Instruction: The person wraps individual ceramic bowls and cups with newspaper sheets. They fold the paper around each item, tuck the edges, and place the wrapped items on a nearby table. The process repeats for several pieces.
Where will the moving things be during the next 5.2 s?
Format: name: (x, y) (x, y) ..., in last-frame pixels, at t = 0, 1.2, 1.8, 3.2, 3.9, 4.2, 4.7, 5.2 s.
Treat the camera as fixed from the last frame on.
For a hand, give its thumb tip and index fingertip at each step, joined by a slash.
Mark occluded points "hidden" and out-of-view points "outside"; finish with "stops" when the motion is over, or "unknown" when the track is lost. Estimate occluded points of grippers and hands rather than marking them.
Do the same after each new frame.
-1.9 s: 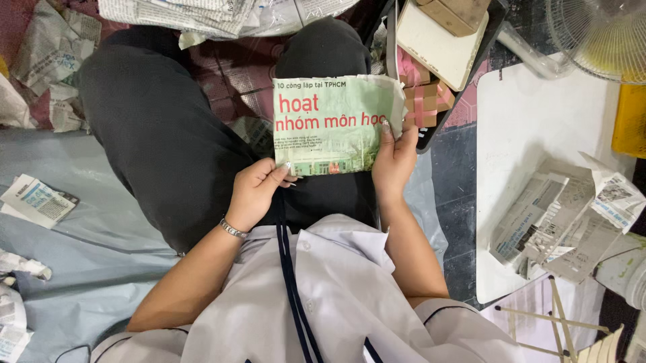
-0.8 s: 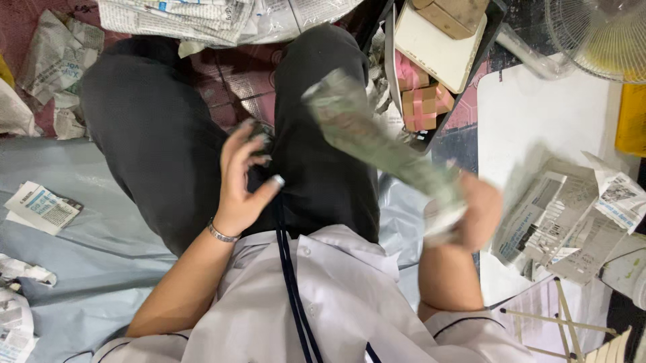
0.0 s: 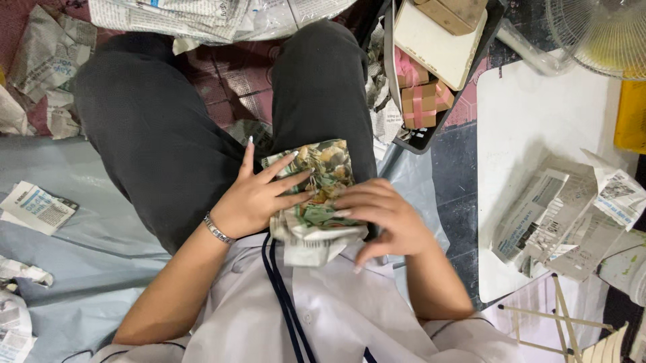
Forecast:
green newspaper sheet with red headline: (315, 200) (319, 170) (320, 171) (315, 174) stops
left hand: (283, 206)/(310, 198) (326, 194)/(324, 160) (337, 191)/(321, 136) (314, 191)/(308, 152) (329, 206)/(332, 157) (329, 207)/(334, 157) (329, 207)/(336, 156) (332, 210)/(334, 150)
right hand: (360, 267)/(349, 215) (339, 163)/(338, 150) (343, 153)/(353, 141) (349, 171)/(353, 160) (347, 169)/(352, 158) (347, 170)/(351, 157) (343, 166)/(348, 151) (337, 172)/(350, 147)

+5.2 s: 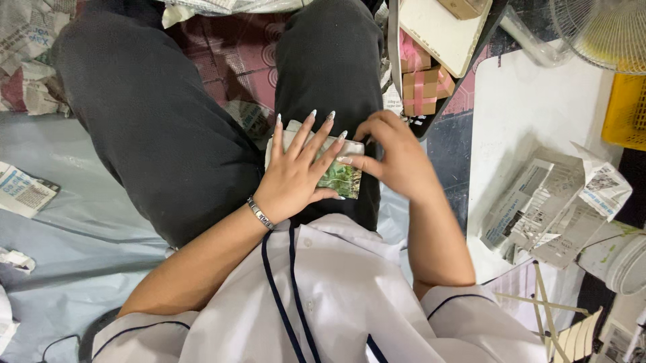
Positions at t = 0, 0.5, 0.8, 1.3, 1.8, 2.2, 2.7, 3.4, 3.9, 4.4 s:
green newspaper sheet with red headline: (323, 165) (325, 165) (327, 165) (356, 142) (341, 158) (343, 146) (346, 136) (339, 141) (342, 138) (345, 139)
left hand: (337, 200)/(343, 138) (325, 178)/(318, 123) (325, 166)/(312, 116) (321, 172)/(309, 138) (308, 175)/(335, 170) (327, 170)/(321, 162) (330, 130)/(320, 98) (342, 164)/(332, 106) (325, 145)/(309, 96) (287, 117)/(279, 76)
right hand: (347, 161)/(360, 136) (355, 143)/(364, 140) (341, 170)/(361, 140) (350, 196)/(342, 178) (363, 189)/(361, 170) (371, 160)/(370, 156) (367, 148)/(361, 129) (362, 148)/(367, 116) (365, 142)/(389, 107) (371, 148)/(377, 135)

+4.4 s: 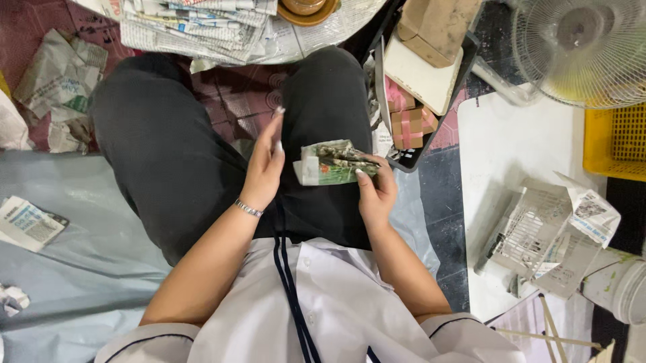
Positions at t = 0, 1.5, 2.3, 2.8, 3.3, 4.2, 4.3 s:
green newspaper sheet with red headline: (335, 164) outside (227, 20) hidden hidden (238, 14) (238, 14)
small red bowl with cream interior: hidden outside outside outside (216, 7) outside outside
left hand: (284, 145)/(277, 113) (213, 29)/(165, 6) (232, 31)/(226, 1) (218, 32)/(206, 13) (222, 39)/(209, 21) (287, 95)/(287, 74) (302, 108)/(306, 96)
right hand: (358, 171)/(363, 160) (275, 43)/(279, 31) (240, 47)/(241, 30) (238, 48)/(235, 43) (237, 48)/(233, 45) (282, 49)/(280, 11) (316, 31)/outside

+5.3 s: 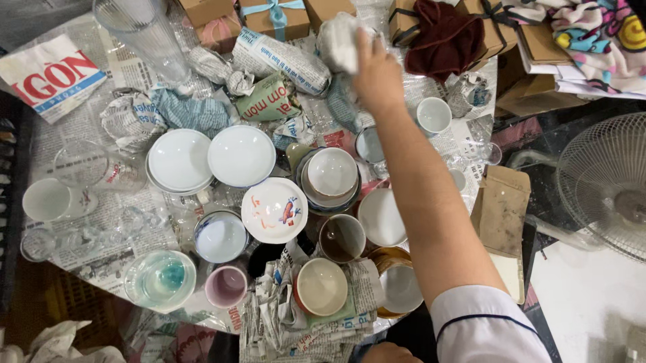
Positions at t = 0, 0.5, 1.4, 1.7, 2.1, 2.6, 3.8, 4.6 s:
white newspaper sheet with blue headline: (341, 42) (452, 104) outside outside outside outside outside outside
white saucer with colorful pattern: hidden hidden hidden hidden hidden hidden outside (447, 335)
right hand: (365, 70)/(363, 28) (467, 138)/(468, 123) outside outside outside/(386, 354) outside outside (482, 324)/(477, 308)

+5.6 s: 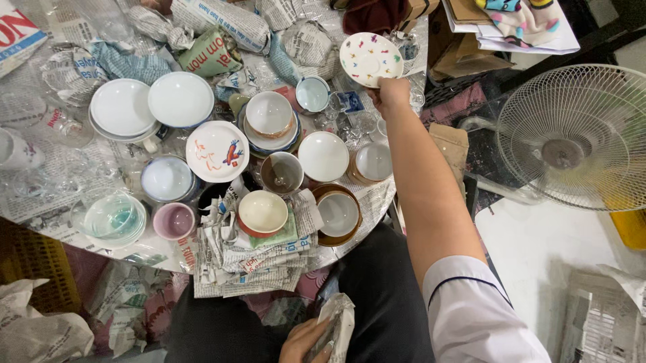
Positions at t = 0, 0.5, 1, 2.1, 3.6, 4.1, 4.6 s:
white newspaper sheet with blue headline: (334, 328) (324, 331) (348, 331) (357, 353) (363, 353) (352, 321) (350, 353)
left hand: (327, 347)/(325, 318) (316, 340)/(313, 313) (332, 333)/(328, 302) (343, 346)/(332, 311) outside/(369, 295) (336, 306)/(315, 266) (290, 350)/(304, 329)
right hand: (379, 79)/(376, 76) (378, 76)/(416, 55) outside outside/(369, 316) (391, 292)/(376, 281) (404, 322)/(383, 308) (418, 334)/(385, 329)

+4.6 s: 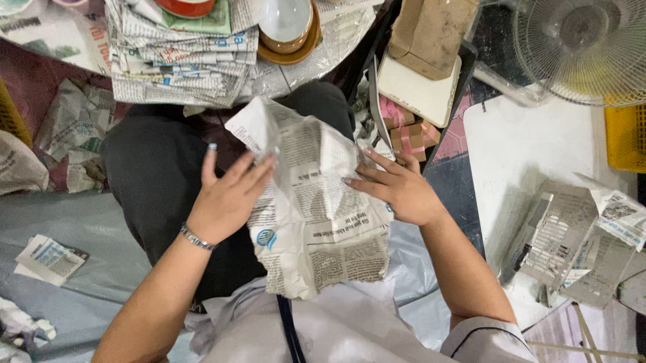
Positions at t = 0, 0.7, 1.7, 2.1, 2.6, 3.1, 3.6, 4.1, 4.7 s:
white newspaper sheet with blue headline: (315, 200) (345, 190) (331, 172) (332, 164) (332, 161) (327, 142) stops
left hand: (252, 188)/(269, 171) (279, 215)/(305, 199) (291, 192)/(282, 183) (285, 174)/(281, 166) (293, 166)/(274, 143) (351, 173)/(345, 127) (349, 180)/(339, 127) (347, 180)/(336, 124) (344, 182)/(338, 124)
right hand: (387, 192)/(354, 183) (379, 203)/(366, 195) (381, 182)/(373, 169) (373, 158)/(377, 147) (368, 146)/(371, 149) (369, 142)/(370, 149) (361, 140)/(366, 148) (371, 176)/(363, 170) (383, 175)/(374, 178)

